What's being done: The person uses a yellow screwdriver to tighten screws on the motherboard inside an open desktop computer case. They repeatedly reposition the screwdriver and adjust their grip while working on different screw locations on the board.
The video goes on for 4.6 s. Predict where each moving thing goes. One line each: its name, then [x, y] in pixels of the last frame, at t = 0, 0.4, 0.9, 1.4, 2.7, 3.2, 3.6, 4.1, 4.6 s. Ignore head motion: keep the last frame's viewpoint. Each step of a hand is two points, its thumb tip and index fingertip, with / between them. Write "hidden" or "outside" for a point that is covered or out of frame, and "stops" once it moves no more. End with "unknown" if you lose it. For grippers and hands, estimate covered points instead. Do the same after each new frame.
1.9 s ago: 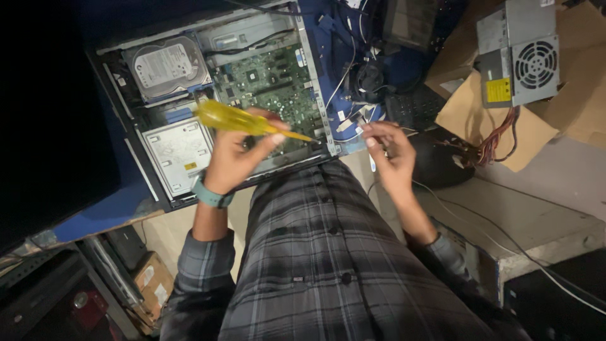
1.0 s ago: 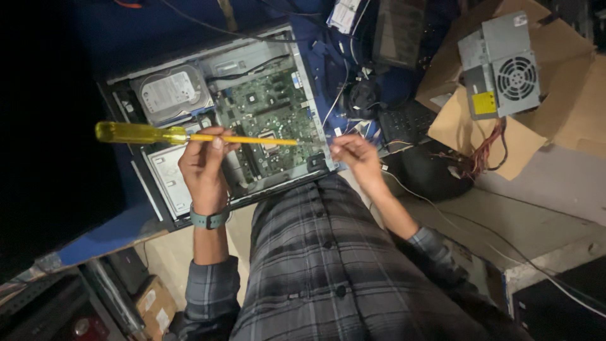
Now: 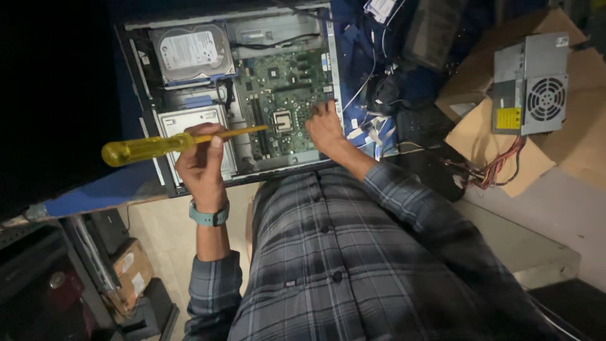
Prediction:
yellow screwdriver: [191, 141] [198, 135] [202, 136] [241, 137] [253, 60] [272, 50] [284, 47] [314, 35] [312, 27]
left hand: [217, 139]/[216, 131] [227, 134]/[225, 126] [227, 132]/[226, 125] [263, 136]/[263, 124] [268, 66]/[270, 57] [282, 54]/[282, 45] [293, 50]/[296, 42] [315, 43]/[317, 35] [317, 39]/[314, 33]
right hand: [315, 130]/[316, 127] [315, 128]/[316, 125] [359, 74]/[359, 74] [357, 64]/[359, 61] [345, 148]/[346, 132] [349, 150]/[351, 131] [349, 149]/[350, 130] [350, 130]/[351, 111] [345, 133]/[345, 117]

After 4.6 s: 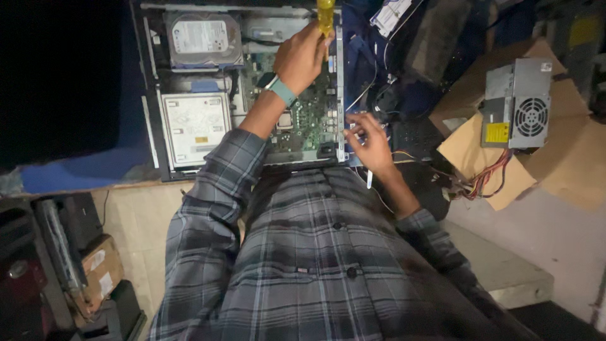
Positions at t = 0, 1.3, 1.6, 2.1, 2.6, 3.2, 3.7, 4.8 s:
yellow screwdriver: [326, 26] [303, 34] [298, 34] [284, 46] [284, 51] [295, 33] [317, 29] [324, 26]
left hand: [329, 38]/[326, 31] [307, 48]/[308, 42] [301, 46]/[299, 38] [299, 60]/[303, 52] [294, 60]/[296, 38] [308, 40]/[304, 31] [331, 42]/[322, 33] [337, 41]/[328, 31]
right hand: [346, 132]/[348, 117] [379, 41]/[389, 23] [308, 19]/outside [233, 22]/[240, 19] [239, 22]/[263, 45] [343, 100]/[361, 88] [337, 134]/[351, 128] [348, 66]/[360, 49]

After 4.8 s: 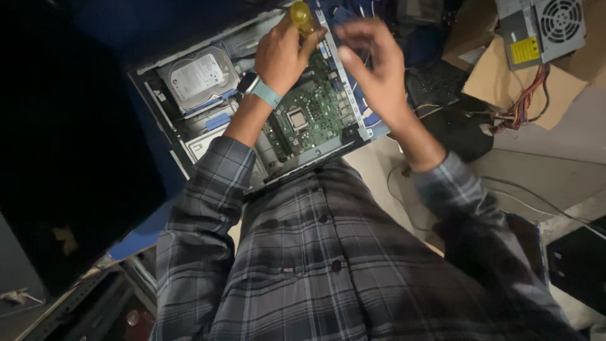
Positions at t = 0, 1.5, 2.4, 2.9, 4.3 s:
yellow screwdriver: [305, 23] [311, 29] [315, 26] [315, 33] [307, 47]
left hand: [323, 33]/[311, 26] [319, 45]/[317, 45] [313, 46]/[303, 45] [310, 50]/[302, 37] [308, 50]/[307, 40]
right hand: [343, 56]/[349, 34] [290, 22]/[319, 40] [279, 18]/[299, 28] [278, 28]/[312, 41] [291, 36]/[299, 22]

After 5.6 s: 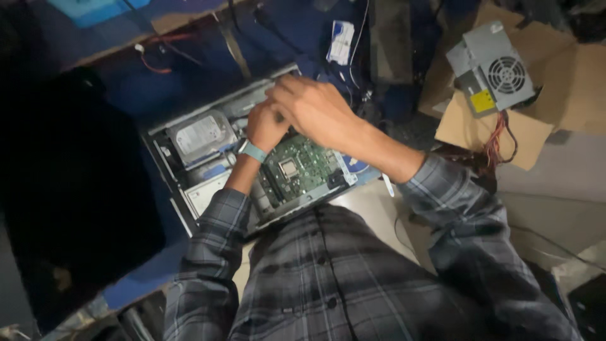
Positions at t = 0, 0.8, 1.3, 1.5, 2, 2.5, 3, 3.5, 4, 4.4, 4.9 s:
right hand: [280, 112]/[274, 97] [280, 124]/[285, 104] [278, 112]/[287, 95] [279, 113]/[288, 100] [282, 126]/[284, 102] [276, 123]/[282, 102] [284, 119]/[275, 102] [287, 117]/[284, 99] [284, 117]/[285, 94] [280, 120]/[276, 93] [282, 120]/[276, 93]

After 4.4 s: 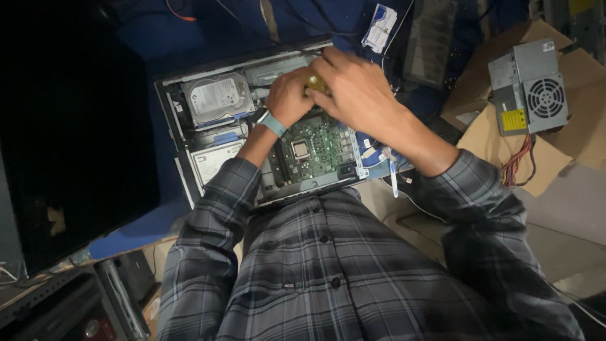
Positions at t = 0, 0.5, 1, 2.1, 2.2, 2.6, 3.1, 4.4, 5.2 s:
yellow screwdriver: [315, 84] [320, 87] [323, 83] [324, 83] [324, 85] [329, 84] [328, 83] [325, 87] [320, 99]
left hand: [316, 89]/[318, 79] [317, 93]/[321, 83] [321, 91]/[321, 82] [324, 93]/[325, 83] [327, 95]/[325, 84] [324, 93]/[327, 82] [323, 92]/[323, 82] [322, 96]/[324, 83] [332, 102]/[316, 96]
right hand: [315, 98]/[318, 68] [316, 99]/[318, 68] [323, 95]/[320, 66] [321, 94]/[321, 65] [320, 96]/[321, 70] [321, 94]/[321, 74] [321, 94]/[317, 71] [320, 97]/[318, 72] [357, 74]/[355, 70]

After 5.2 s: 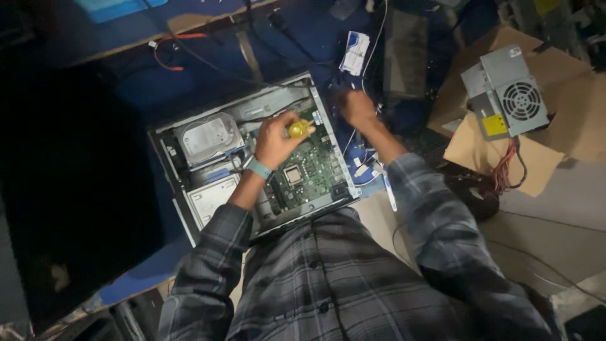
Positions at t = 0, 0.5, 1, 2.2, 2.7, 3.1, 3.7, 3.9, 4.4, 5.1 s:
yellow screwdriver: [301, 129] [302, 143] [298, 131] [287, 128] [286, 127] [278, 122] [282, 114] [285, 129] [296, 145] [282, 148]
small silver screw: hidden hidden [331, 86] [320, 131] hidden hidden hidden hidden hidden hidden
left hand: [312, 131]/[297, 127] [314, 138]/[304, 131] [311, 129]/[299, 124] [297, 127]/[289, 120] [302, 127]/[293, 125] [296, 123]/[285, 120] [299, 117]/[292, 106] [305, 129]/[303, 119] [300, 140]/[301, 132] [297, 144]/[295, 137]
right hand: [337, 99]/[335, 95] [335, 99]/[335, 100] [335, 89]/[333, 85] [327, 136]/[322, 129] [340, 101]/[337, 99] [338, 105]/[338, 108] [289, 132]/[293, 100] [274, 140]/[284, 117] [288, 162]/[290, 140] [268, 174]/[265, 152]

